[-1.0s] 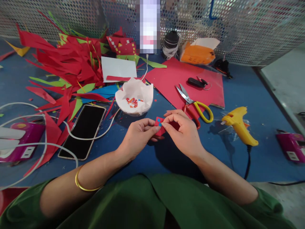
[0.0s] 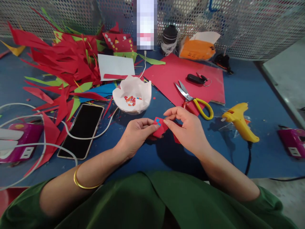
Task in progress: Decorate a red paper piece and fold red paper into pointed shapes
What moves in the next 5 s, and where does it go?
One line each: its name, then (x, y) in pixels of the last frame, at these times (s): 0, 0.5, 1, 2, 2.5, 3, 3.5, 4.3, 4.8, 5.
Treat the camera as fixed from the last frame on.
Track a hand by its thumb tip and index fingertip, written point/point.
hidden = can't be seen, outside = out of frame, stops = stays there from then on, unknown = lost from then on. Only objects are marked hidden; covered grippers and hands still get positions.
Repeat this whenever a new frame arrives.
red zigzag paper piece with blue dots: (163, 126) (163, 126) (169, 121) (168, 120) (171, 120) (167, 116) (166, 112) (160, 104) stops
yellow hot glue gun: (239, 120) (239, 120) (239, 120) (239, 120) (239, 120) (235, 116) (266, 138) (176, 144) stops
tiny blue paper square: (159, 125) hidden hidden (159, 120) (158, 119) (154, 116) (153, 113) (148, 108) stops
left hand: (162, 125)/(160, 129) (164, 125)/(160, 128) (160, 120)/(158, 123) (163, 123)/(159, 125) (163, 125)/(159, 127) (158, 120)/(157, 124) (158, 119)/(155, 121) (153, 115)/(151, 116) stops
right hand: (166, 120)/(165, 116) (167, 117)/(166, 116) (182, 104)/(180, 104) (173, 114)/(172, 110) (187, 106)/(187, 99) (226, 123)/(235, 123) (227, 137)/(230, 130) (166, 144)/(170, 143) stops

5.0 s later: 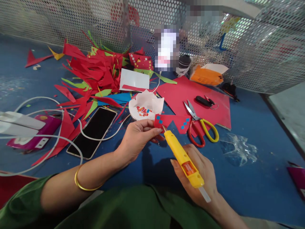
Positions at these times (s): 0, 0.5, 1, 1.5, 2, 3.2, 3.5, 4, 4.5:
yellow hot glue gun: (183, 159) (183, 159) (183, 158) (183, 159) (183, 159) (183, 160) (184, 160) (194, 161) (190, 155)
right hand: (174, 156)/(178, 161) (175, 156)/(179, 162) (176, 156)/(181, 164) (175, 156)/(181, 164) (175, 156)/(182, 165) (176, 157)/(183, 166) (176, 156)/(182, 164) (179, 159)/(183, 166) (179, 156)/(180, 160)

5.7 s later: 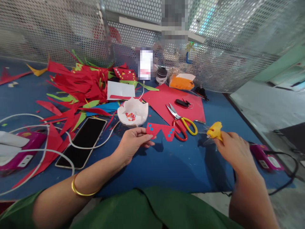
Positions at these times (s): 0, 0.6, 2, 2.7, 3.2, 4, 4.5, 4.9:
red zigzag paper piece with blue dots: (161, 129) (162, 138) (165, 142) (165, 142) (165, 142) (164, 142) (161, 131) (163, 129)
tiny blue paper square: (152, 129) (155, 137) hidden hidden hidden (158, 140) (152, 130) (155, 128)
left hand: (155, 135)/(153, 135) (156, 143)/(155, 142) (156, 150)/(160, 146) (156, 150)/(160, 146) (156, 150)/(161, 146) (158, 147)/(157, 146) (153, 135)/(153, 136) (158, 133)/(154, 134)
right hand: (215, 136)/(218, 137) (163, 111)/(158, 107) (136, 116)/(138, 117) (137, 115)/(139, 118) (138, 117)/(138, 118) (135, 108)/(135, 109) (167, 123)/(167, 124) (167, 131)/(166, 134)

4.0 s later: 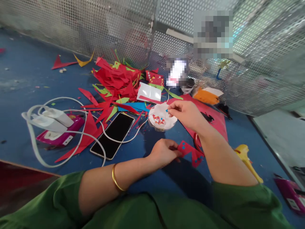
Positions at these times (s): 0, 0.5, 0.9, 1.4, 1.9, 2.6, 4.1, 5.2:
red zigzag paper piece with blue dots: (191, 151) (191, 139) (193, 138) (193, 137) (191, 135) (190, 137) (191, 138) (189, 139)
tiny blue paper square: (183, 148) (182, 136) (185, 135) (186, 133) (185, 132) (186, 135) (187, 137) (185, 138)
tiny blue paper square: (167, 111) hidden hidden hidden (188, 140) (185, 141) (191, 141) (185, 142)
left hand: (183, 155)/(183, 154) (182, 142)/(182, 142) (188, 141)/(183, 141) (188, 141)/(184, 142) (186, 142)/(185, 142) (186, 143)/(185, 144) (188, 144)/(181, 142) (188, 143)/(186, 145)
right hand: (169, 112)/(168, 113) (200, 133)/(198, 134) (197, 141)/(195, 143) (198, 139)/(196, 141) (193, 140)/(191, 142) (189, 141)/(186, 141) (193, 139)/(192, 143) (189, 141)/(190, 145)

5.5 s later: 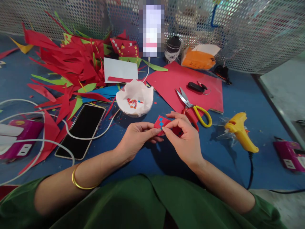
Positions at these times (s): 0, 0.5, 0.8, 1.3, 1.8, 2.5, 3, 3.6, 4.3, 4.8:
red zigzag paper piece with blue dots: (165, 123) (165, 126) (164, 127) (165, 127) (165, 127) (165, 126) (165, 127) (167, 128) (169, 111) (169, 111)
left hand: (163, 129)/(162, 131) (165, 130)/(163, 132) (165, 130)/(163, 132) (165, 131)/(164, 132) (164, 129)/(164, 132) (165, 132)/(163, 133) (166, 130)/(162, 133) (165, 128)/(161, 131) (162, 113)/(156, 119) (164, 114)/(158, 118)
right hand: (165, 127)/(166, 130) (170, 124)/(169, 119) (168, 125)/(167, 120) (169, 125)/(168, 120) (170, 125)/(169, 119) (170, 125)/(169, 119) (169, 126)/(168, 120) (171, 122)/(170, 117) (180, 118)/(184, 109) (179, 116)/(183, 108)

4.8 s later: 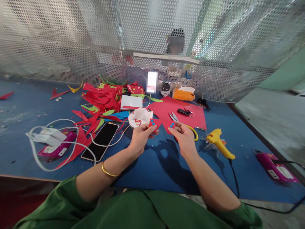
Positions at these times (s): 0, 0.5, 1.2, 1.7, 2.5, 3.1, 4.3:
red zigzag paper piece with blue dots: (162, 124) (161, 127) (163, 134) (114, 69) hidden hidden hidden
scissors with red and yellow handles: (179, 123) (179, 123) (179, 123) (179, 123) (179, 123) (180, 126) (191, 113)
left hand: (159, 125)/(156, 129) (155, 125)/(153, 131) (156, 130)/(157, 130) (108, 73)/(108, 72) (151, 126)/(150, 127) (160, 136)/(154, 140) (160, 138)/(155, 141)
right hand: (168, 127)/(172, 124) (167, 127)/(170, 124) (165, 132)/(166, 126) (165, 131)/(165, 127) (162, 133)/(161, 131) (185, 135)/(184, 129) (182, 124)/(183, 121)

